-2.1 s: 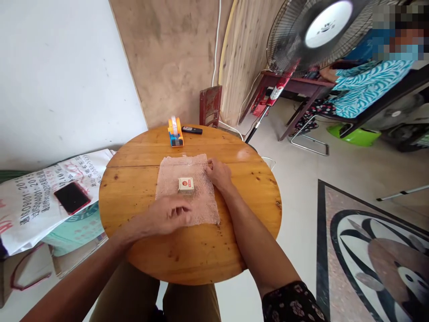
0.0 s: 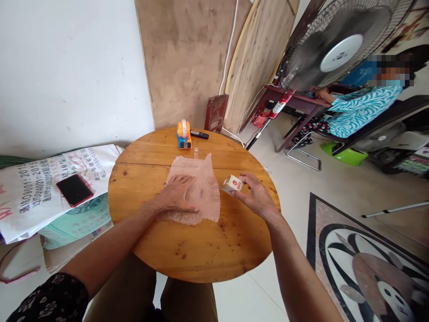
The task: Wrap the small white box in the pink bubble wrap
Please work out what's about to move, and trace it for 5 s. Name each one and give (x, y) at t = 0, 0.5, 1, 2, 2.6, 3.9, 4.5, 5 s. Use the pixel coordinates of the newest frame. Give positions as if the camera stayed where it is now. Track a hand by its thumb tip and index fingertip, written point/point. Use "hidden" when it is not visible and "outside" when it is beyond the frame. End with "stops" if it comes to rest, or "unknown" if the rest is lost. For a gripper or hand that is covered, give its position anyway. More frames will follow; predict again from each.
small white box with red logo: (233, 184) (239, 189) (239, 189) (237, 189) (199, 178) (194, 187) stops
left hand: (197, 211)/(197, 181) (197, 210)/(198, 183) (193, 196)/(193, 179) (194, 214)/(199, 192) (195, 212)/(203, 189) (180, 192)/(187, 181) stops
right hand: (233, 191)/(234, 183) (197, 192)/(190, 184) (200, 191)/(205, 180) (235, 194)/(238, 180) (196, 181)/(199, 174) (199, 195)/(195, 181) (199, 196)/(195, 182) (195, 196)/(193, 180)

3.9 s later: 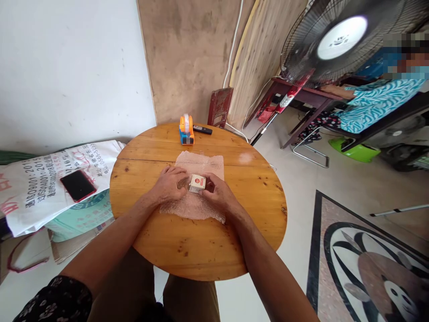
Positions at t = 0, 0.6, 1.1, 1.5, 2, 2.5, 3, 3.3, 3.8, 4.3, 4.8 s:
pink bubble wrap sheet: (195, 186) (195, 186) (195, 186) (195, 186) (198, 182) (199, 176) stops
left hand: (182, 188)/(190, 178) (181, 189)/(190, 178) (182, 189)/(189, 178) (184, 203)/(189, 191) (184, 203)/(186, 207) (191, 177)/(191, 178) (196, 179)/(193, 181) (195, 180)/(191, 182) (195, 181)/(192, 176) (195, 179)/(193, 175) (178, 181)/(178, 175)
right hand: (202, 192)/(198, 178) (202, 192)/(198, 178) (198, 193)/(196, 177) (211, 171)/(209, 162) (215, 167)/(211, 164) (209, 182)/(209, 170) (209, 179)/(213, 181) (209, 180)/(213, 184) (209, 181)/(210, 176) (197, 189)/(193, 186) (196, 189)/(192, 185)

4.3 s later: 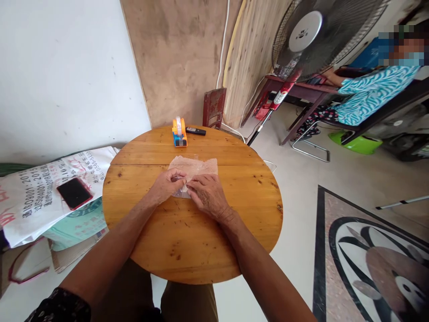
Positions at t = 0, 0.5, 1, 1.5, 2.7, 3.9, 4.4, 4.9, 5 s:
left hand: (186, 181)/(185, 177) (171, 183)/(171, 177) (174, 187)/(168, 185) (183, 182)/(180, 181) (187, 187)/(190, 186) (188, 186)/(191, 187) (188, 188)/(191, 180) (189, 188)/(189, 175) (188, 189)/(189, 174)
right hand: (189, 191)/(186, 187) (188, 191)/(185, 186) (190, 191)/(182, 187) (188, 190)/(185, 177) (212, 188)/(224, 177) (195, 179)/(200, 163) (194, 189)/(194, 171) (198, 194)/(195, 174) (198, 190)/(195, 174)

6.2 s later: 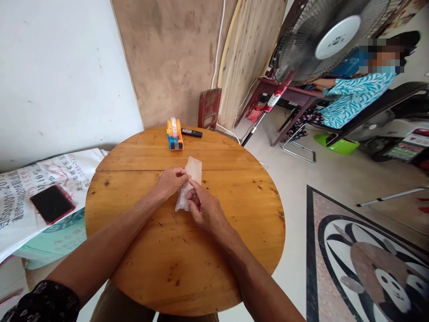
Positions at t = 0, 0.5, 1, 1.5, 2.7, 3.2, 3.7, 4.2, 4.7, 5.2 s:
small white box with red logo: (186, 196) (185, 197) (188, 196) (187, 196) (186, 197) (186, 195) (186, 195) (186, 196) (187, 201) (186, 206)
pink bubble wrap sheet: (189, 184) (189, 184) (190, 182) (189, 184) (190, 186) (190, 182) (188, 187) (188, 196) (187, 201) (186, 205)
left hand: (192, 176)/(187, 180) (187, 180)/(186, 174) (181, 193)/(185, 190) (187, 197)/(189, 194) (185, 197)/(189, 199) (185, 197)/(190, 194) (185, 197)/(185, 193) (186, 197)/(178, 191) (184, 200)/(187, 193) (180, 204)/(190, 192)
right hand: (192, 202)/(185, 181) (191, 199)/(183, 186) (188, 203)/(187, 178) (199, 194)/(197, 173) (190, 171)/(192, 167) (189, 168)/(191, 164) (188, 178)/(192, 178) (190, 197)/(189, 200) (196, 212)/(183, 206) (190, 215)/(184, 209)

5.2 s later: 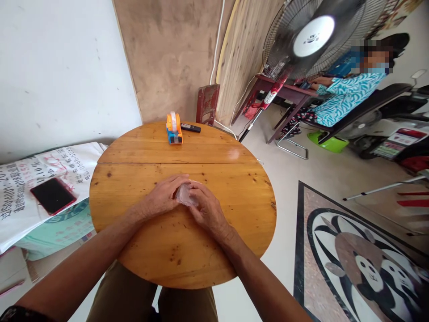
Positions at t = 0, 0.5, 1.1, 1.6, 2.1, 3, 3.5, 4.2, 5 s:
left hand: (181, 194)/(191, 183) (183, 189)/(185, 188) (187, 194)/(190, 186) (183, 191)/(183, 188) (183, 193)/(185, 186) (181, 185)/(182, 189) (181, 184)/(180, 188) (177, 184)/(179, 186) (178, 183)/(178, 181)
right hand: (191, 203)/(185, 197) (185, 193)/(186, 187) (186, 194)/(190, 173) (200, 184)/(196, 176) (193, 180)/(186, 179) (188, 176)/(185, 180) (186, 186)/(179, 188) (188, 194)/(182, 181) (189, 198)/(185, 176)

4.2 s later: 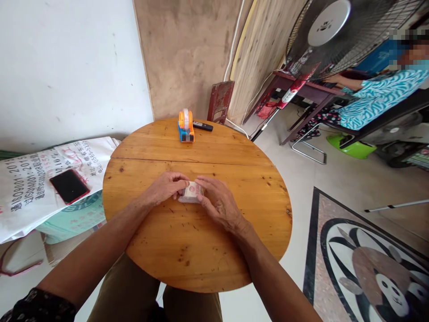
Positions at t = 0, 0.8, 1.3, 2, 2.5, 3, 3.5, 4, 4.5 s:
left hand: (188, 184)/(189, 185) (189, 183)/(189, 181) (190, 184)/(190, 176) (190, 185)/(191, 177) (192, 186)/(193, 178) (193, 188)/(196, 181) (195, 187)/(198, 184) (192, 184)/(194, 186) (187, 189)/(191, 185)
right hand: (200, 195)/(193, 181) (199, 199)/(197, 176) (198, 197)/(196, 184) (194, 197)/(193, 189) (195, 189)/(194, 191) (199, 185)/(196, 191) (199, 185)/(197, 188) (194, 200)/(196, 174) (194, 199)/(195, 176)

